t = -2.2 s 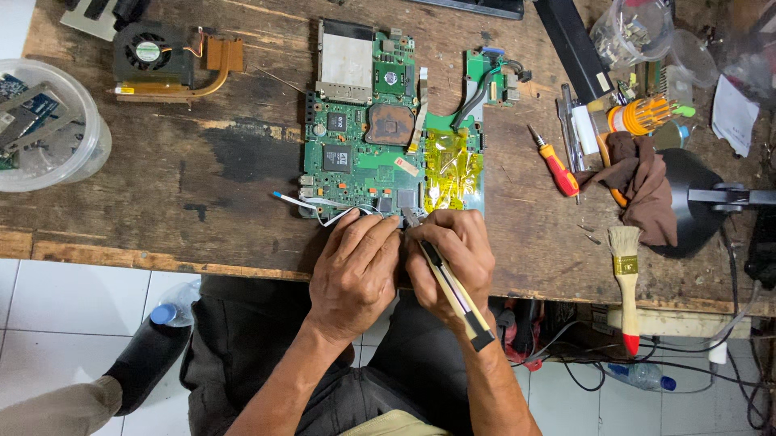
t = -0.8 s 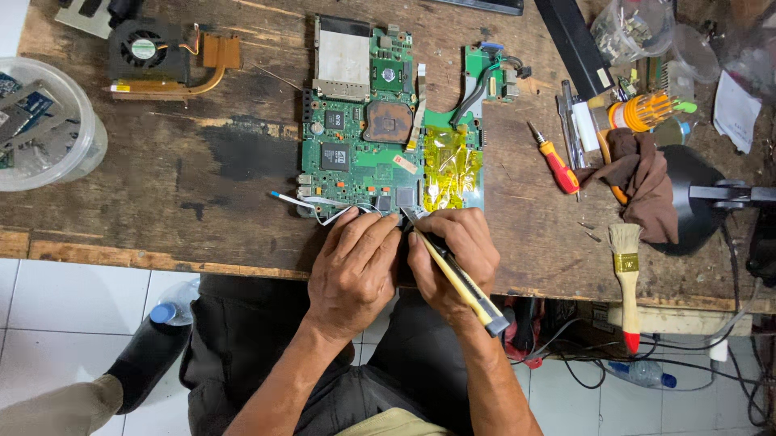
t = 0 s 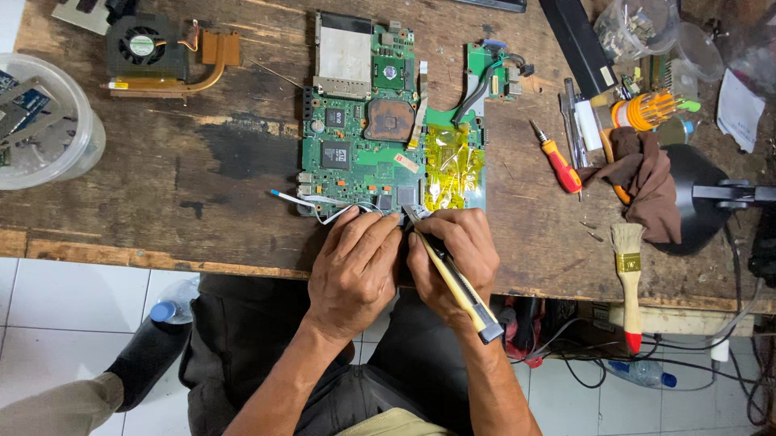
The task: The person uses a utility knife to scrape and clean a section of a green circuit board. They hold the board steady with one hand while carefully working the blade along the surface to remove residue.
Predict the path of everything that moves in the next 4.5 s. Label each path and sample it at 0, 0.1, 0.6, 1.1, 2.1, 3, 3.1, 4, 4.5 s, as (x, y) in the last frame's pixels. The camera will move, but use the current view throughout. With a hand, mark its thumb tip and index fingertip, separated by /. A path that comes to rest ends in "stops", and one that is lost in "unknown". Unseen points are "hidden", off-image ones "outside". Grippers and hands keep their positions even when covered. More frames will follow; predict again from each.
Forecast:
yellow utility knife: (455, 276) (457, 275) (456, 274) (455, 274) (475, 274) (490, 251) (504, 239) (485, 185) (501, 177)
right hand: (415, 230)/(416, 228) (417, 229)/(418, 227) (415, 229)/(416, 227) (414, 228)/(415, 225) (432, 227)/(436, 221) (442, 216)/(449, 209) (450, 212)/(451, 208) (436, 192)/(451, 174) (447, 184)/(461, 167)

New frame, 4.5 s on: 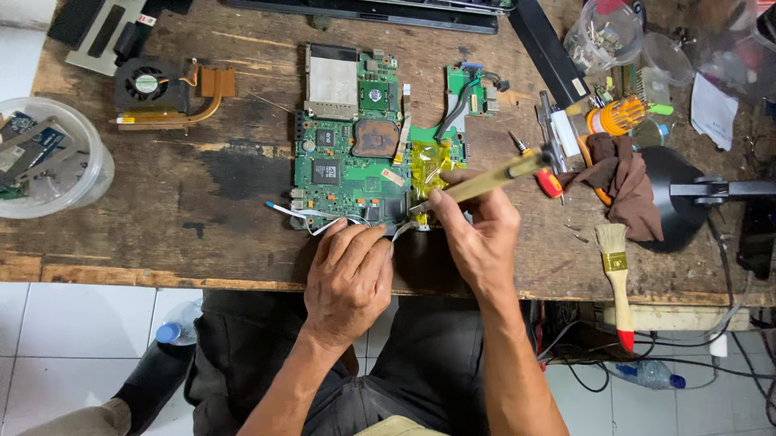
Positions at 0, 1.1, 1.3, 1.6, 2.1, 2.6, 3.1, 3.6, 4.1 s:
yellow utility knife: (480, 184) (465, 272) (462, 273) (461, 269) (462, 269) (461, 268) (462, 269) (464, 267) (473, 259)
right hand: (431, 194)/(443, 177) (424, 235)/(425, 231) (420, 237)/(425, 235) (422, 234)/(422, 235) (426, 230)/(424, 240) (426, 228)/(424, 239) (428, 229)/(426, 240) (431, 228)/(427, 240) (431, 232)/(441, 224)

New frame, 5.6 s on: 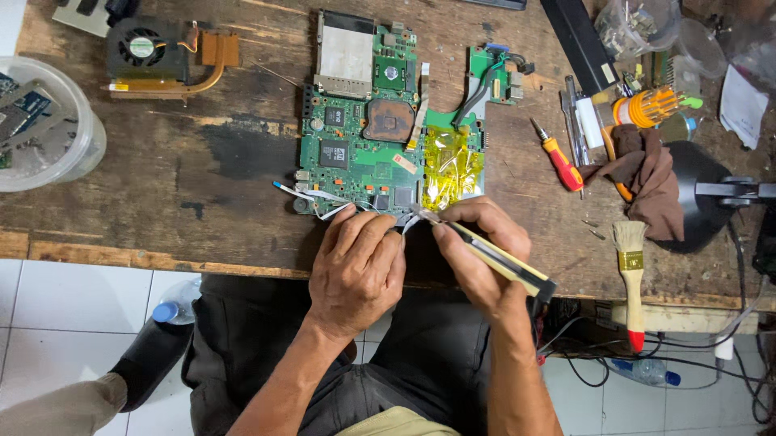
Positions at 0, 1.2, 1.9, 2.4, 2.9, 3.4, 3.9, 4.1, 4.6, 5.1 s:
yellow utility knife: (485, 252) (483, 256) (498, 189) (486, 184) (486, 186) (497, 256) (479, 264) stops
right hand: (438, 223)/(443, 219) (437, 223)/(442, 221) (446, 201)/(452, 185) (434, 192)/(441, 179) (434, 193)/(443, 182) (452, 216)/(449, 207) (437, 234)/(442, 226) (437, 233)/(440, 227) stops

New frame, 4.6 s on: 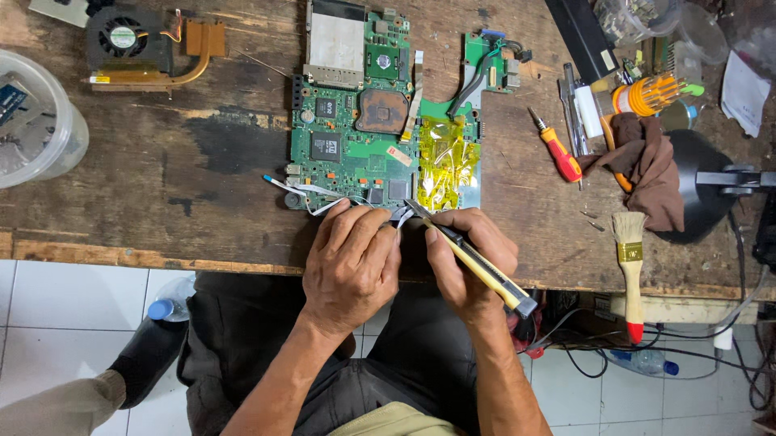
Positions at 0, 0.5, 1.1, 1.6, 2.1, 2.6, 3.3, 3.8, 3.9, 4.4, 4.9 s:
yellow utility knife: (473, 258) (473, 260) (473, 261) (473, 261) (474, 261) (472, 262) (474, 261) (471, 262) (473, 261) (473, 258) (505, 228)
right hand: (430, 225)/(433, 223) (431, 225)/(432, 225) (430, 226)/(432, 224) (431, 225)/(433, 224) (435, 224)/(434, 222) (428, 227)/(430, 225) (433, 226)/(433, 225) (429, 226)/(431, 226) (430, 227)/(431, 227) (429, 225)/(432, 223) (453, 208)/(460, 198)

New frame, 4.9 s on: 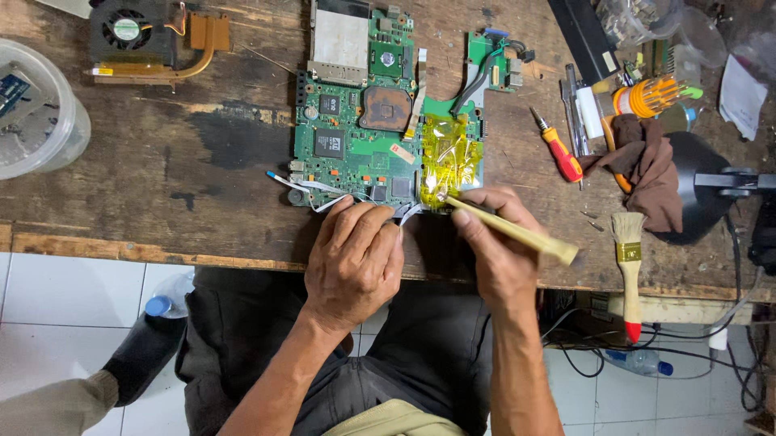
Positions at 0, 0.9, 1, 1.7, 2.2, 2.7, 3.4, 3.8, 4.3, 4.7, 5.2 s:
yellow utility knife: (507, 228) (523, 207) (520, 231) (494, 213) (480, 257) (471, 258) (481, 208) (487, 171) stops
right hand: (455, 207)/(462, 197) (465, 199)/(467, 189) (470, 208)/(467, 197) (449, 201)/(454, 184) (439, 230)/(440, 217) (435, 227)/(438, 221) (425, 198)/(436, 189) (433, 178)/(433, 169) (438, 185)/(445, 159) stops

